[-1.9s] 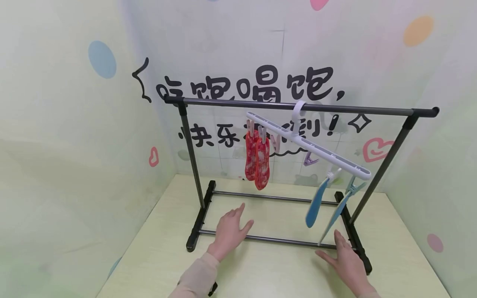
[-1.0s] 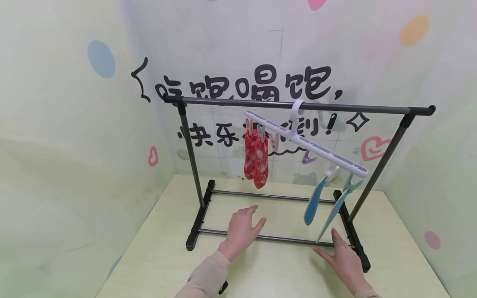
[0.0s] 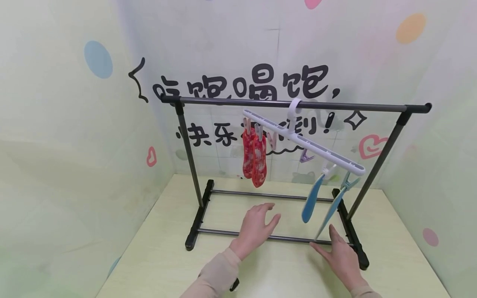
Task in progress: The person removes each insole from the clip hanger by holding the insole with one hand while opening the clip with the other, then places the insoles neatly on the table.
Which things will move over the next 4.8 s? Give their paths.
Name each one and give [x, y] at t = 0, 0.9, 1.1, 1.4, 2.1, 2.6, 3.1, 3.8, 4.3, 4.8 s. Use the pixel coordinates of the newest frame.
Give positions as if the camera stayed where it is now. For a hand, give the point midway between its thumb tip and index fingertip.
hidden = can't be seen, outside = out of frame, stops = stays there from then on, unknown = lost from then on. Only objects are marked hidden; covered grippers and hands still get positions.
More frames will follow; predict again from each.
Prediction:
left hand: [271, 209] [288, 205] [292, 203] [295, 203] [302, 201] [311, 198] [322, 191] [330, 185] [336, 181] [342, 175]
right hand: [314, 234] [314, 231] [314, 231] [314, 231] [313, 229] [313, 228] [313, 225] stops

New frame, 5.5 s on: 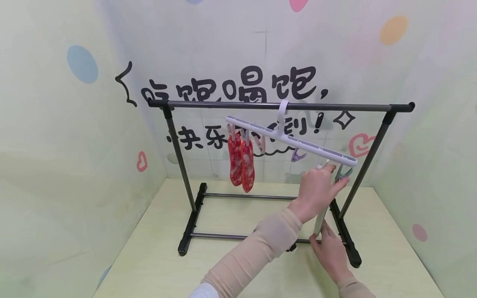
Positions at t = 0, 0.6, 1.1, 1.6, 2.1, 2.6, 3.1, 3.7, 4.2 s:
left hand: [336, 173] [337, 176] [337, 179] [335, 181] [335, 181] [336, 181] [339, 182] [337, 180] [323, 177]
right hand: [311, 227] [311, 229] [312, 228] [314, 227] [316, 229] [319, 236] [325, 240] stops

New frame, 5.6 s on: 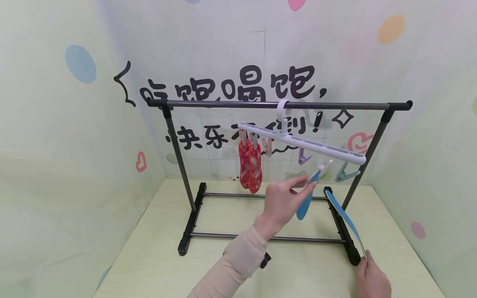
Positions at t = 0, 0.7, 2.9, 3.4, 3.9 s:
blue insole: [347, 221] [357, 224] hidden hidden [386, 259]
left hand: [306, 182] [301, 183] [298, 186] stops
right hand: [360, 255] [376, 258] unknown

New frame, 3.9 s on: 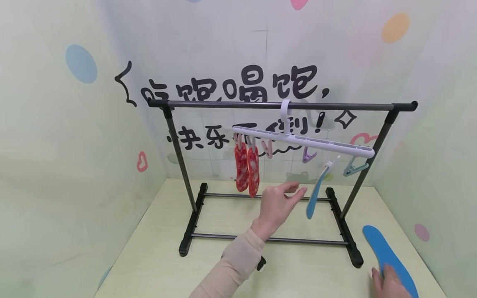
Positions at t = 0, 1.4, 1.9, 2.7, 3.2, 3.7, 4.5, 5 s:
left hand: [297, 187] [305, 173] [313, 169] [317, 163] [322, 159] [327, 160] stops

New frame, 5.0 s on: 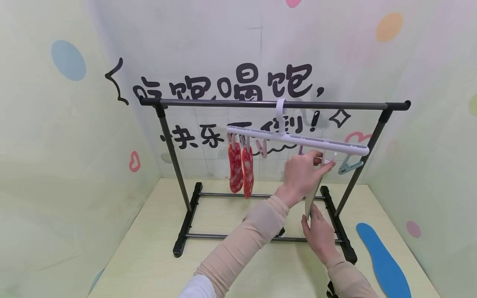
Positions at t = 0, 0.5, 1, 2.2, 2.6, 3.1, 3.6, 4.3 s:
blue insole: [310, 199] [311, 201] [310, 204] [300, 218] [304, 219] [311, 218] [312, 219] [326, 224]
left hand: [322, 161] [321, 164] [317, 167] [321, 163] [320, 162] [315, 167] [303, 171] [287, 175]
right hand: [300, 209] [303, 211] [304, 212] [315, 226] [320, 230] [324, 233] [328, 236] [347, 245]

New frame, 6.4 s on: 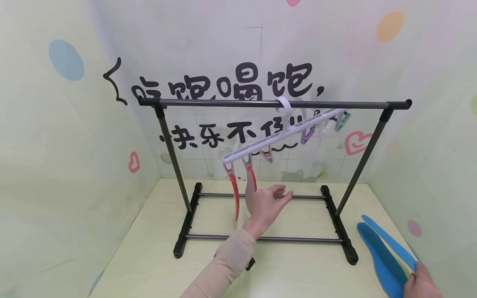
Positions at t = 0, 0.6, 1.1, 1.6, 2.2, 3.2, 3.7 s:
blue insole: [391, 242] [383, 246] [381, 249] [378, 253] [382, 256] stops
left hand: [283, 189] [284, 192] [284, 193] [285, 194] [282, 198] [267, 193] [256, 185]
right hand: [411, 268] [396, 268] unknown

